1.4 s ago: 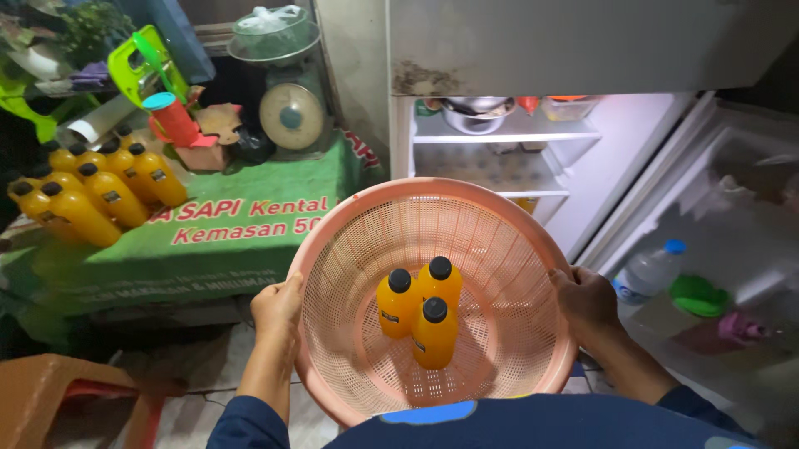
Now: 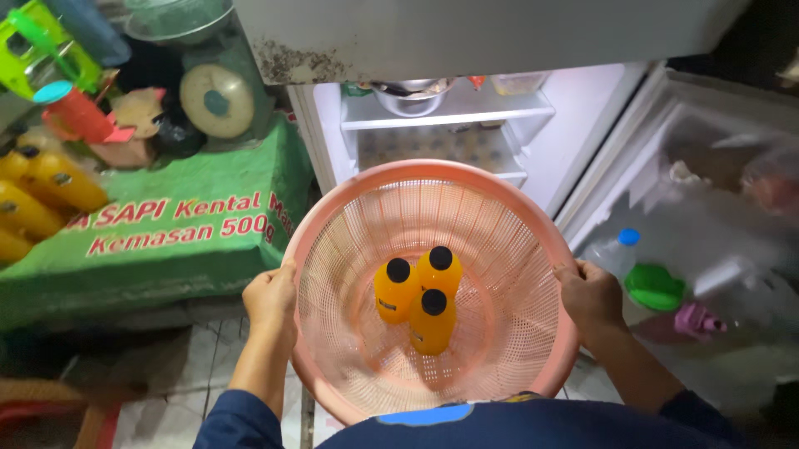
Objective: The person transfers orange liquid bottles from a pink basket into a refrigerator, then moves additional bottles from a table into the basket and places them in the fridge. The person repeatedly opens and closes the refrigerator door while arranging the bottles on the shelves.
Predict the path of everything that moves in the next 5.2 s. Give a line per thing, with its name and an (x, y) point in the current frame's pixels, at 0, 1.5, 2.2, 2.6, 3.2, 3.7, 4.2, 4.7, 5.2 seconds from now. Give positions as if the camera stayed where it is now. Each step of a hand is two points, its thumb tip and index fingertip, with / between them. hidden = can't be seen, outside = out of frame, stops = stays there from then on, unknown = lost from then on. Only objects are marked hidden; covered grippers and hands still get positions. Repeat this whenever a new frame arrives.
pink plastic mesh basket: (431, 297) (472, 296) (456, 323) (430, 342) (415, 364) (420, 360) (423, 355) (421, 348) (421, 347)
orange juice bottle with black cap: (442, 272) (465, 280) (446, 309) (425, 326) (409, 347) (414, 344) (421, 340) (419, 338) (426, 334)
orange juice bottle with black cap: (432, 323) (464, 311) (448, 339) (429, 357) (418, 377) (422, 373) (427, 365) stops
orange juice bottle with black cap: (396, 292) (439, 318) (424, 352) (411, 372) (406, 394) (410, 390) (416, 378) stops
left hand: (291, 258)/(295, 270) (380, 286)/(380, 287) (369, 323)/(365, 324) (347, 357)/(342, 359) (339, 405)/(329, 399) (352, 408)/(334, 387) (355, 391)/(340, 368) (355, 384)/(341, 361) (355, 383)/(340, 363)
right hand: (559, 267)/(562, 264) (544, 271)/(543, 273) (519, 296)/(518, 295) (489, 299)/(487, 299) (466, 311)/(464, 307) (473, 309)/(470, 305) (432, 338)/(416, 314) (420, 340)/(407, 327) (424, 330)/(415, 317)

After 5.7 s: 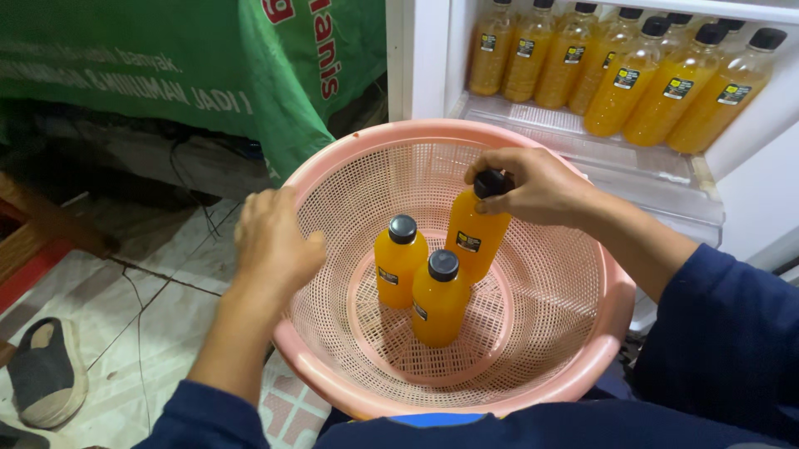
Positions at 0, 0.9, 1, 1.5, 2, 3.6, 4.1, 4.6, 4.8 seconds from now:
orange juice bottle with black cap: (477, 231) (594, 62) (589, 44) (588, 23) outside hidden hidden hidden (613, 46)
left hand: (321, 236)/(292, 192) (534, 155)/(482, 73) (587, 147)/(541, 66) (591, 110)/(536, 54) (545, 194)/(510, 143) (521, 269)/(509, 234) (518, 272)/(508, 239) (495, 283)/(485, 247) (489, 286)/(480, 246)
right hand: (486, 212)/(474, 183) (620, 26)/outside (628, 18)/outside (552, 78)/(581, 27) outside unknown

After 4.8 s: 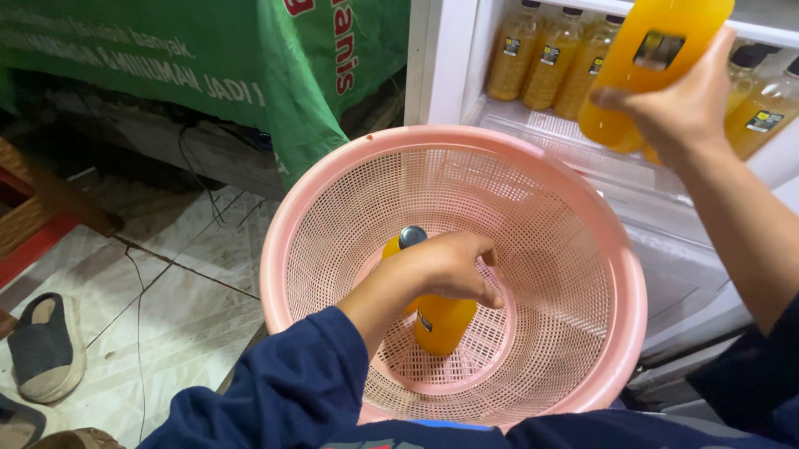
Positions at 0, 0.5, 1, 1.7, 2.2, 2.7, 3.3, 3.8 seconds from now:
orange juice bottle with black cap: (652, 62) (646, 132) (641, 135) (621, 117) (621, 108) (613, 90) (611, 82) (612, 80)
orange juice bottle with black cap: (443, 322) (443, 322) (443, 322) (451, 321) (455, 316) (457, 308) stops
left hand: (495, 307)/(488, 262) (487, 310)/(482, 263) (488, 315)/(484, 268) (465, 307)/(471, 269) (469, 302)/(471, 270) (467, 299)/(468, 275) stops
right hand: (600, 96)/(685, 38) (598, 163)/(675, 126) (596, 160)/(670, 128) (584, 153)/(636, 146) (588, 145)/(633, 142) (585, 128)/(619, 125) (582, 118)/(621, 128) (586, 118)/(617, 129)

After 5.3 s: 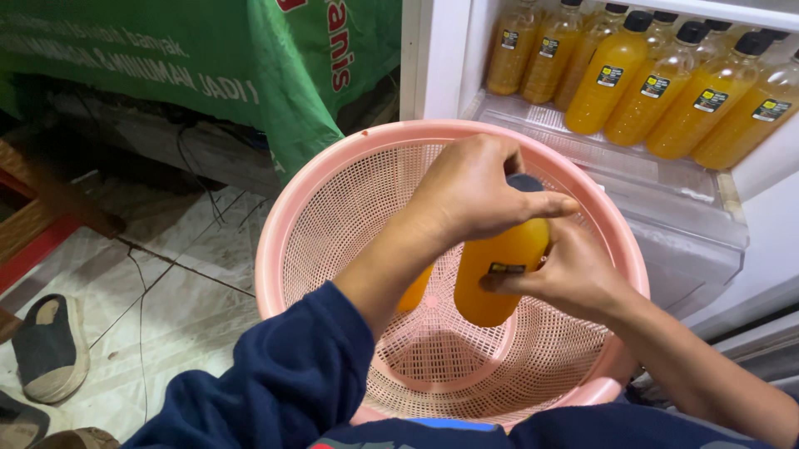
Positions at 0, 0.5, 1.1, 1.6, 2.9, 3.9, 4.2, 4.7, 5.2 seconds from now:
orange juice bottle with black cap: (502, 259) (647, 85) (594, 93) (582, 92) (566, 69) (565, 62) (565, 63) (587, 44) (587, 44)
orange juice bottle with black cap: (413, 289) (413, 289) (413, 289) (413, 289) (413, 289) (413, 289) (413, 289) (408, 266) (426, 258)
left hand: (560, 212)/(507, 181) (532, 279)/(509, 209) (526, 312)/(516, 251) (528, 328)/(521, 271) (526, 331)/(522, 279) (526, 333)/(521, 280) (525, 326)/(519, 276) (429, 266)/(416, 230) (449, 227)/(426, 211)
right hand: (492, 286)/(495, 234) (615, 103)/(644, 63) (571, 102)/(611, 80) (560, 97)/(598, 81) (553, 99)/(585, 94) (535, 109)/(557, 89) (536, 114)/(555, 91) (479, 190)/(486, 156) (469, 274)/(446, 207)

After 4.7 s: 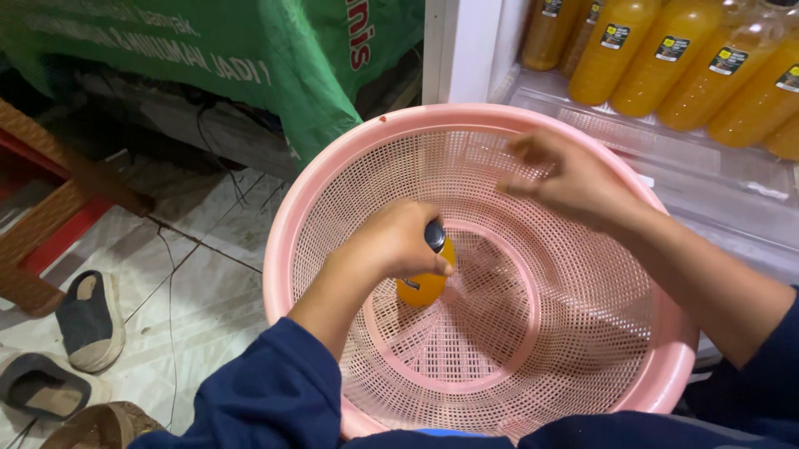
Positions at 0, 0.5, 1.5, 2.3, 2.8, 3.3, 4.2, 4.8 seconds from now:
pink plastic mesh basket: (477, 277) (477, 277) (511, 246) (360, 252) (257, 283) (267, 307) (244, 232) (244, 232)
orange juice bottle with black cap: (424, 271) (444, 267) (599, 216) (699, 130) (660, 131) (638, 118) (603, 86) (579, 48)
left hand: (448, 271)/(436, 230) (470, 232)/(446, 213) (352, 154)/(322, 100) (179, 235)/(179, 192) (136, 328)/(114, 314) (190, 356)/(154, 370) (593, 139)/(568, 93) (575, 94)/(547, 60)
right hand: (506, 189)/(516, 151) (490, 283)/(469, 207) (586, 233)/(591, 169) (695, 118)/(708, 79) (656, 122)/(672, 80) (634, 122)/(656, 82) (588, 103)/(596, 67) (580, 78)/(592, 73)

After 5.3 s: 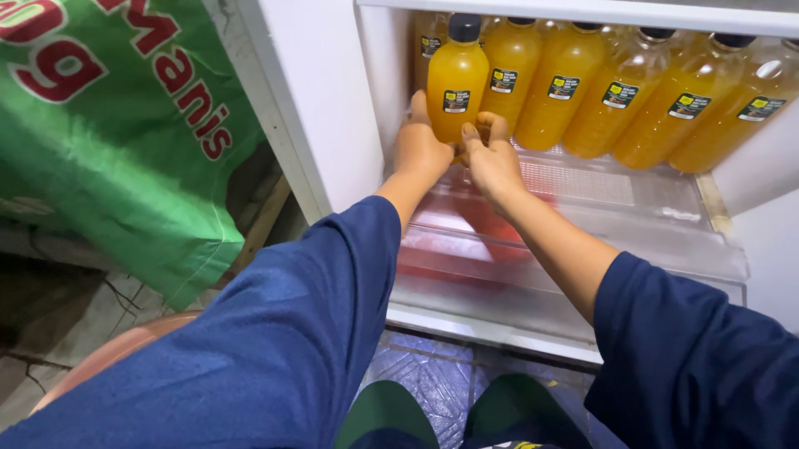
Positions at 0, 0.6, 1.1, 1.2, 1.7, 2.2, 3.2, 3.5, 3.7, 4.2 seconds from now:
pink plastic mesh basket: (112, 355) (112, 355) (112, 355) (112, 355) (112, 355) outside outside outside outside outside
orange juice bottle with black cap: (457, 85) (456, 69) (460, 73) (458, 76) (411, 86) (411, 86) (411, 86) (411, 86) (411, 86) hidden
left hand: (456, 145)/(421, 90) (456, 127)/(420, 80) (460, 129)/(423, 87) (456, 141)/(421, 101) (411, 321)/(397, 285) outside outside unknown
right hand: (468, 128)/(475, 119) (461, 131)/(470, 119) (460, 154)/(472, 121) (457, 158)/(469, 127) (436, 249)/(438, 205) (444, 265)/(446, 210) outside unknown

